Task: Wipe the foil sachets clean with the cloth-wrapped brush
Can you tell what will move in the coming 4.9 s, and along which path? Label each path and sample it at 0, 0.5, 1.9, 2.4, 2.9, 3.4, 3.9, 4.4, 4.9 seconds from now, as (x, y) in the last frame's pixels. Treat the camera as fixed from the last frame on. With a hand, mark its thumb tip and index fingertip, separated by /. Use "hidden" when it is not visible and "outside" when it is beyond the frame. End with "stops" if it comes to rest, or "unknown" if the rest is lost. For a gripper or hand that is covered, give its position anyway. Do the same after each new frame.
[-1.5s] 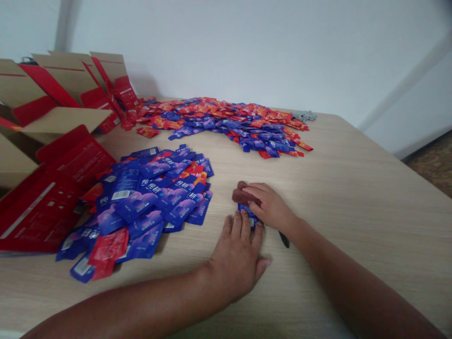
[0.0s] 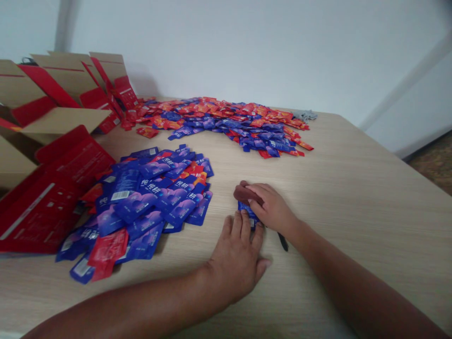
brown cloth-wrapped brush with black handle: (250, 196) (249, 206) (250, 199) (247, 207) (249, 197) (247, 212) (247, 200) (248, 210) (248, 200)
blue foil sachet: (248, 211) (247, 190) (249, 213) (247, 190) (248, 212) (248, 190) (249, 217) (247, 190) (250, 217)
right hand: (253, 201)/(242, 188) (252, 211)/(241, 197) (253, 205)/(244, 189) (248, 214)/(237, 199) (251, 203)/(241, 188) (250, 217)/(236, 205) (248, 206)/(238, 195) (249, 216)/(237, 203) (249, 207)/(239, 194)

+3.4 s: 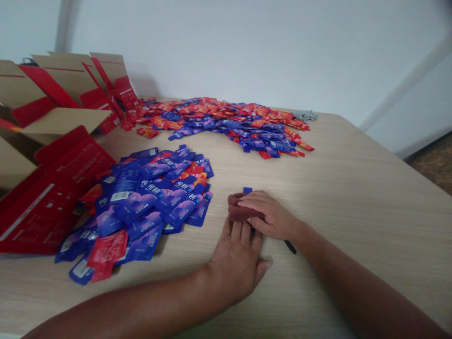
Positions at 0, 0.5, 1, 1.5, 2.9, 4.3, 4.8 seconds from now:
brown cloth-wrapped brush with black handle: (247, 213) (248, 201) (248, 211) (248, 201) (248, 201) (259, 189) (259, 189)
blue foil sachet: (248, 191) (250, 218) (247, 191) (250, 218) hidden (256, 212) (259, 222)
right hand: (250, 219)/(236, 206) (249, 207)/(239, 196) (249, 217)/(237, 204) (249, 208)/(239, 195) (250, 208)/(240, 195) (259, 193)/(253, 182) (260, 194)/(253, 182)

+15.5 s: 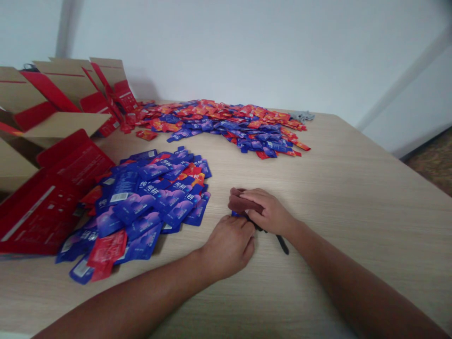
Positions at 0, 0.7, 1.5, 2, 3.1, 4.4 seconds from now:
brown cloth-wrapped brush with black handle: (248, 204) (247, 205) (248, 201) (247, 201) (259, 188) (250, 198)
blue foil sachet: (236, 215) (236, 214) (239, 213) (239, 212) (246, 204) hidden
left hand: (253, 241)/(251, 239) (253, 240)/(251, 239) (253, 240)/(251, 240) (253, 241)/(251, 241) (243, 229)/(252, 208) (246, 234)/(255, 228)
right hand: (250, 212)/(238, 197) (249, 212)/(237, 197) (250, 208)/(239, 196) (249, 207)/(238, 196) (259, 191)/(254, 180) (250, 204)/(240, 195)

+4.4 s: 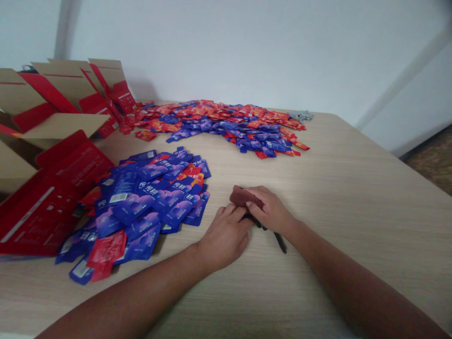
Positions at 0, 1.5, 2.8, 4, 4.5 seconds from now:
blue foil sachet: hidden (249, 227) (249, 228) (249, 226) (250, 218)

